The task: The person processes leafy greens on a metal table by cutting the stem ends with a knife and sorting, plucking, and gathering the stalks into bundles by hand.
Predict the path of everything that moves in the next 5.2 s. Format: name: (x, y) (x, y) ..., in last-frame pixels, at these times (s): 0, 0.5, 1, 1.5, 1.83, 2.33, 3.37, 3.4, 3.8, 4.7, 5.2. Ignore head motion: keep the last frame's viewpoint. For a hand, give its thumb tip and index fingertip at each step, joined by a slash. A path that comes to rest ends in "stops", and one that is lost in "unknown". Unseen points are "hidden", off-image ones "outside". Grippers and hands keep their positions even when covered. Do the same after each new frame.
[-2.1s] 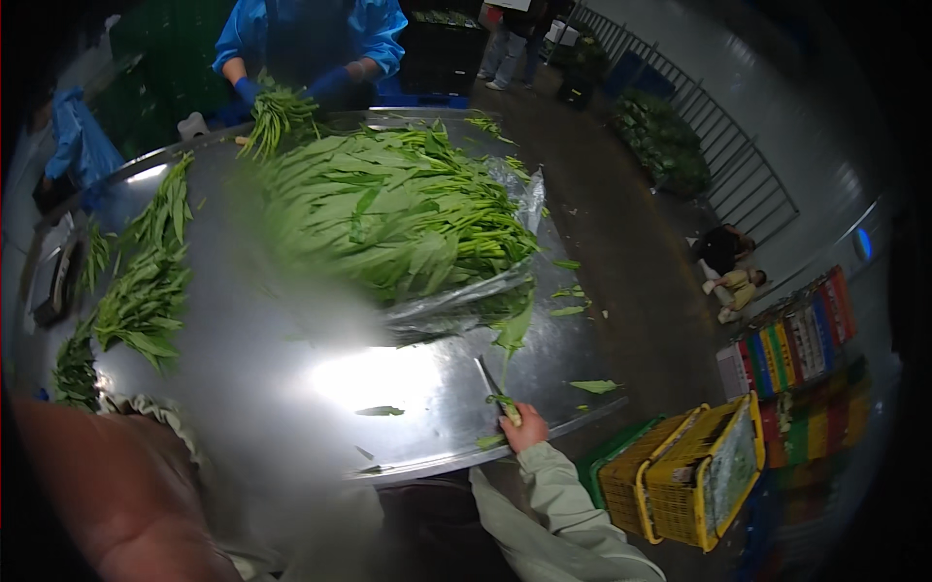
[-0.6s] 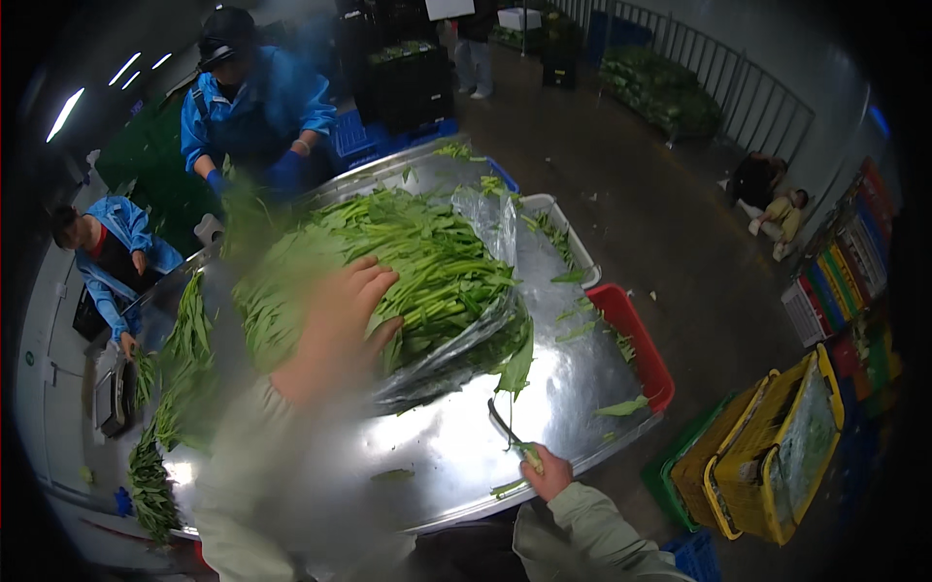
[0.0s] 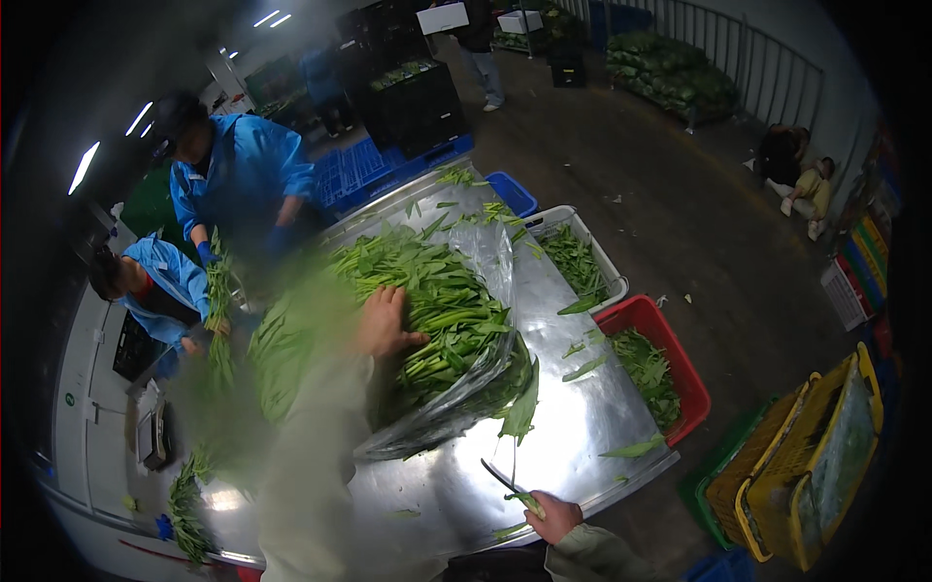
knife with wooden handle: (515, 490) (512, 488) (509, 488) (511, 488) (513, 484) (526, 472) (364, 499) (364, 498) (370, 484) (413, 487) (418, 495)
bunch of leafy green stalks: hidden (403, 294) (391, 293) (319, 271) (241, 300) (151, 443) (308, 491) (309, 492) (309, 494) (299, 506) (315, 506)
left hand: (424, 341)/(401, 288) (417, 343)/(408, 287) (408, 337)/(410, 277) (315, 281)/(306, 243) (222, 314)/(204, 290) (150, 468)/(130, 440) (357, 502)/(330, 468) (358, 501)/(331, 468) (357, 493)/(336, 468) (284, 488)/(279, 474) (288, 493)/(285, 482)
right hand: (526, 514)/(532, 496) (526, 514)/(532, 496) (524, 513)/(529, 496) (524, 513)/(530, 495) (527, 509)/(533, 493) (535, 503)/(544, 485) (361, 516)/(369, 507) (361, 514)/(370, 506) (366, 499)/(380, 495) (402, 519)/(405, 502) (329, 534)/(346, 542)

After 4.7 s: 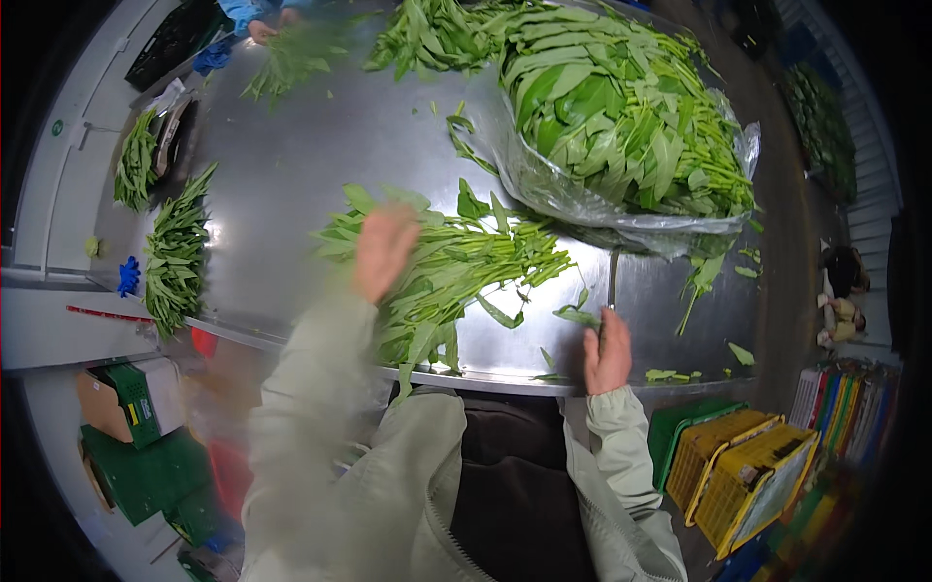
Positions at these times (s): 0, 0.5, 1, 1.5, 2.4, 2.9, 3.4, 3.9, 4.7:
bunch of leafy green stalks: (434, 269) (431, 273) (459, 252) (463, 256) (441, 279) (441, 284) (426, 304) (451, 311) (420, 324)
left hand: (424, 234)/(418, 211) (403, 243)/(389, 225) (406, 310)/(384, 246) (352, 278)/(388, 237) (371, 314)/(342, 254) (370, 319)/(343, 259) (378, 343)/(345, 293) (424, 359)/(382, 310) (393, 382)/(331, 354)
right hand: (591, 330)/(604, 311) (438, 320)/(445, 335) (416, 287)/(412, 295) (520, 351)/(511, 347) (484, 313)/(482, 301) (528, 280)/(550, 249) (508, 269)/(506, 266) (531, 257)/(526, 258) (486, 240)/(474, 199)

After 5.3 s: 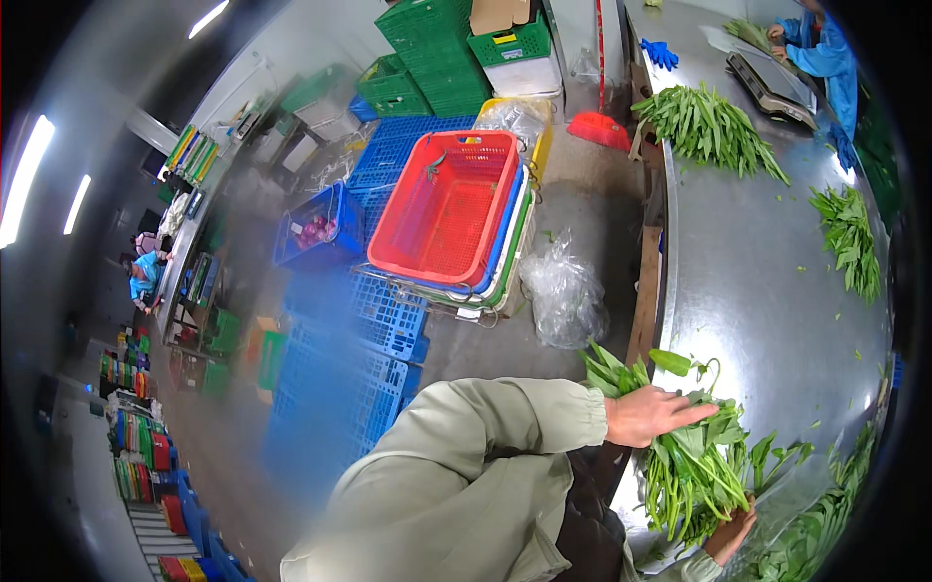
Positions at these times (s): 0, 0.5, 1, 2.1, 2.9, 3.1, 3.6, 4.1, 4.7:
bunch of leafy green stalks: (684, 454) (688, 468) (687, 480) (717, 482) (704, 497) (703, 498) (694, 498) (684, 524) (670, 507)
left hand: (648, 426)/(713, 399) (669, 446)/(717, 418) (674, 413)/(726, 395) (737, 399)/(754, 441) (730, 435)/(736, 464) (733, 441)/(739, 473) (726, 439)/(733, 472) (711, 459)/(714, 492) (703, 441)/(710, 473)
right hand: (754, 510)/(750, 490) (728, 542)/(697, 518) (705, 568)/(693, 568) (704, 530)/(694, 517) (687, 579)/(677, 576) (671, 559)/(687, 565) (679, 573)/(677, 561) (701, 565)/(718, 529) (663, 557)/(652, 553)

